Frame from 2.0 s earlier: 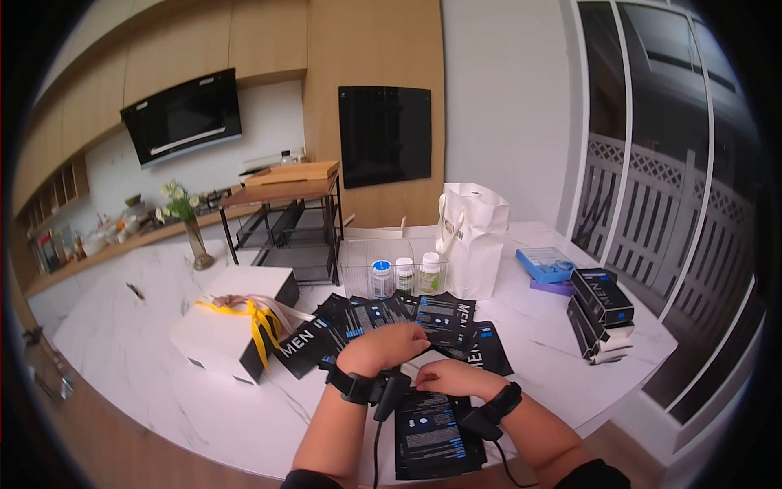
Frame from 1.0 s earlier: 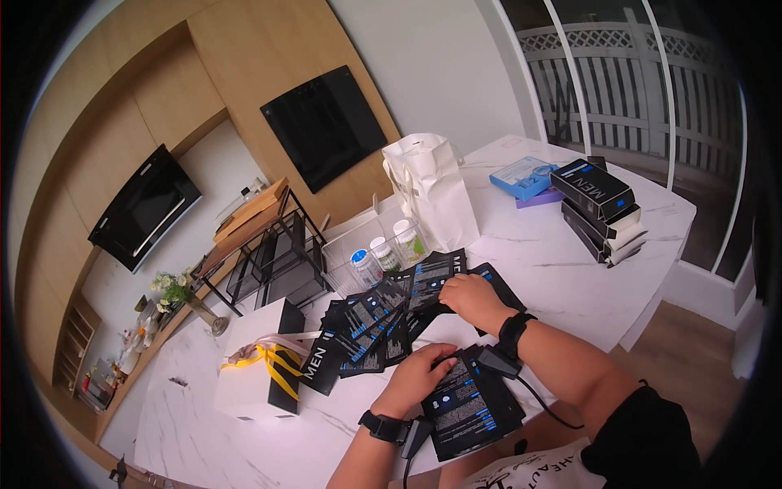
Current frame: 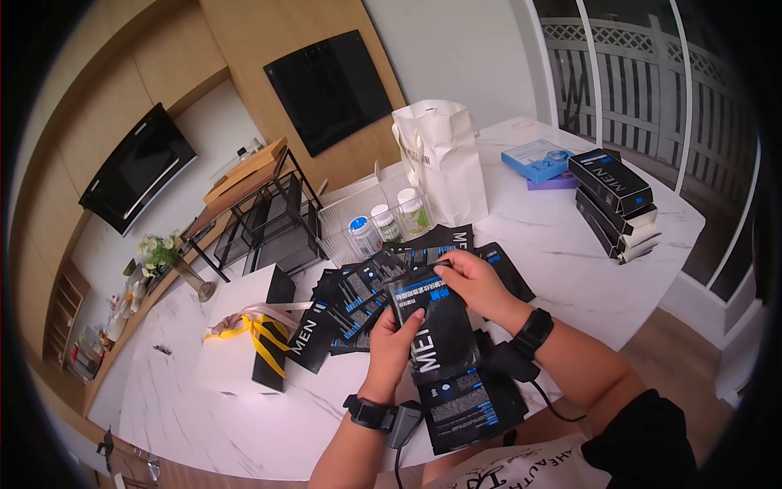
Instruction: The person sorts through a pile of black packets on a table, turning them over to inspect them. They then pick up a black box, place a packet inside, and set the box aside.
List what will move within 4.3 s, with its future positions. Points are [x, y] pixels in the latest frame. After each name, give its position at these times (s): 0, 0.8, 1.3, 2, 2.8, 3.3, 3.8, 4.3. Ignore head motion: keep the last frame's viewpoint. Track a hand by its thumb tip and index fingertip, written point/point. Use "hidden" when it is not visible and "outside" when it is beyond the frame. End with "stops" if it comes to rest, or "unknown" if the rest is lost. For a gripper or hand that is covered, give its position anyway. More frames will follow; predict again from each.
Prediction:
black MEN face mask packet: [434, 324] [424, 331] [420, 320] [411, 299] [395, 288] [405, 275] [412, 276] [404, 272]
left hand: [416, 310]/[418, 302] [399, 305]/[404, 296] [396, 305]/[401, 297] [401, 305]/[404, 299] [388, 302]/[387, 291] [403, 306]/[404, 297] stops
right hand: [438, 271]/[435, 270] [429, 293]/[431, 289] [428, 291]/[433, 288] [427, 292]/[423, 277] [422, 303]/[427, 296] [429, 294]/[427, 285] [433, 288]/[430, 281] [430, 282]/[424, 279]

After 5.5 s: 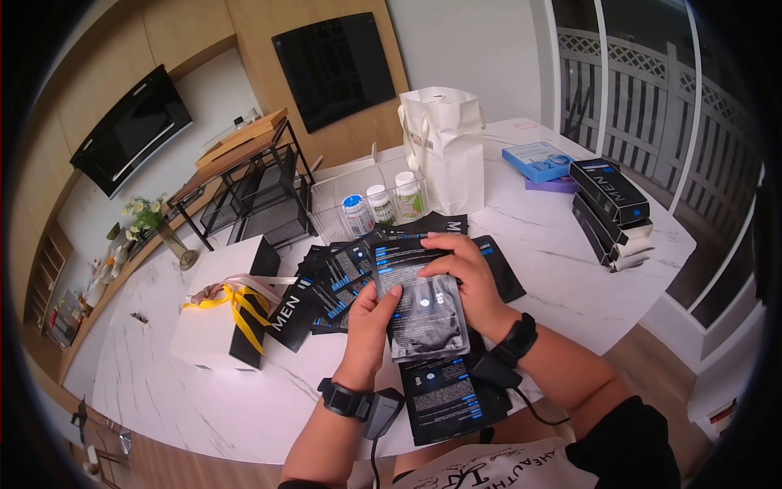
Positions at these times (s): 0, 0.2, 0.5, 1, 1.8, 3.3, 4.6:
black MEN face mask packet: [420, 298] [412, 285] [411, 285] [422, 291] [423, 299] [412, 283] [411, 270]
left hand: [394, 286]/[402, 277] [392, 285]/[395, 275] [394, 285]/[396, 279] [394, 287]/[395, 285] [403, 292]/[401, 295] [401, 291]/[399, 279] [398, 294]/[396, 283]
right hand: [430, 284]/[425, 266] [444, 253]/[441, 225] [434, 258]/[425, 257] [436, 258]/[434, 255] [429, 268]/[431, 259] [422, 278]/[419, 262] [421, 289]/[417, 279]

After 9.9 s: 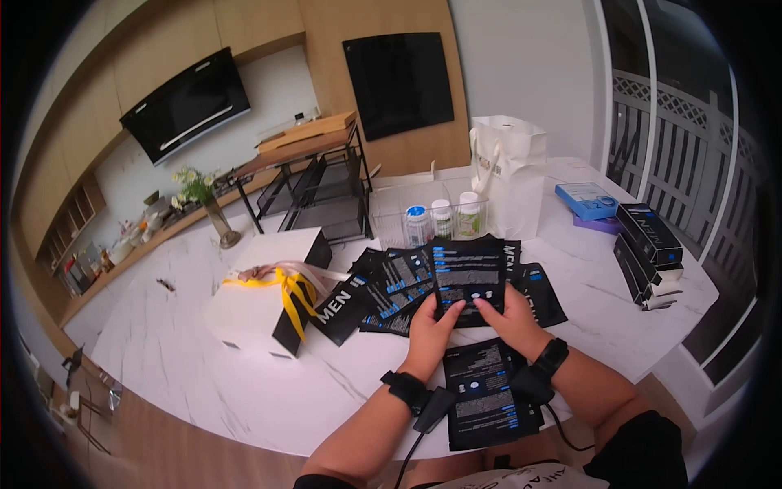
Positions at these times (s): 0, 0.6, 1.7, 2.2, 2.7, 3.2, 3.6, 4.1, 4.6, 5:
black MEN face mask packet: [470, 281] [482, 278] [487, 255] [489, 253] [500, 260] [501, 264] [492, 279] [504, 288] [513, 307] [501, 354]
left hand: [461, 304]/[459, 295] [465, 307]/[465, 297] [459, 298]/[461, 290] [460, 299]/[462, 294] [466, 301]/[466, 295] [473, 311]/[472, 300] [456, 298]/[462, 291] [464, 305]/[467, 298] [471, 315]/[475, 300] [461, 301]/[463, 293]
right hand: [479, 303]/[479, 285] [485, 294]/[490, 286] [486, 297]/[485, 287] [485, 296]/[487, 286] [497, 287]/[498, 275] [498, 285]/[496, 270] [490, 292]/[490, 282] [503, 277]/[510, 281] [506, 271]/[506, 244] [482, 313]/[483, 295]

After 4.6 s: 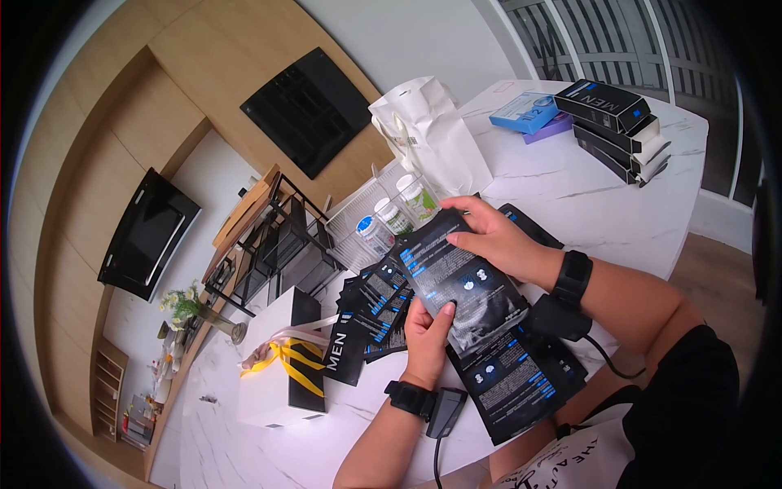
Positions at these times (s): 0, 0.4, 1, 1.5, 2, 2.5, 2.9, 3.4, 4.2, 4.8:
black MEN face mask packet: [462, 282] [490, 331] [508, 338] [517, 341] [528, 355] stops
black MEN face mask packet: [527, 231] [527, 231] [527, 231] [527, 231] [518, 243] [543, 184] [413, 255] [425, 287] [446, 297] [461, 312]
left hand: [444, 304]/[443, 285] [432, 292]/[433, 282] [467, 304]/[467, 291] [473, 310]/[478, 301] [483, 318]/[489, 311] [483, 320]/[490, 310] [442, 295]/[447, 282] [426, 295]/[416, 286] [407, 302]/[414, 289] [427, 298]/[429, 287]
right hand: [451, 241]/[440, 212] [459, 293]/[455, 273] [472, 276]/[472, 258] [482, 270]/[473, 242] [503, 264]/[509, 224] [528, 206]/[524, 203] [453, 245]/[442, 231] [447, 274]/[439, 264] [444, 257]/[436, 244] [445, 272]/[462, 265]

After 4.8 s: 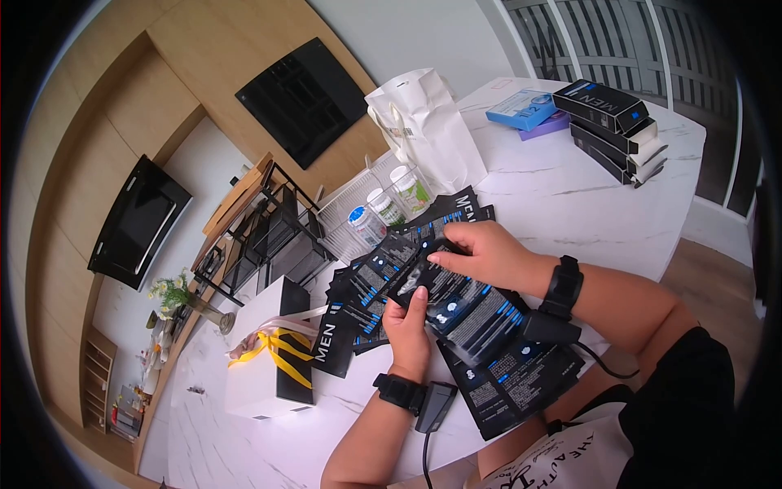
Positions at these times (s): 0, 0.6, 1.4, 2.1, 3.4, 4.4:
black MEN face mask packet: [456, 302] [454, 308] [439, 293] [435, 274] [422, 271] [412, 266]
right hand: [438, 263]/[455, 257] [432, 274]/[452, 268] [434, 269]/[434, 259] [436, 250]/[431, 244] [436, 269]/[444, 263] [433, 287]/[442, 277]

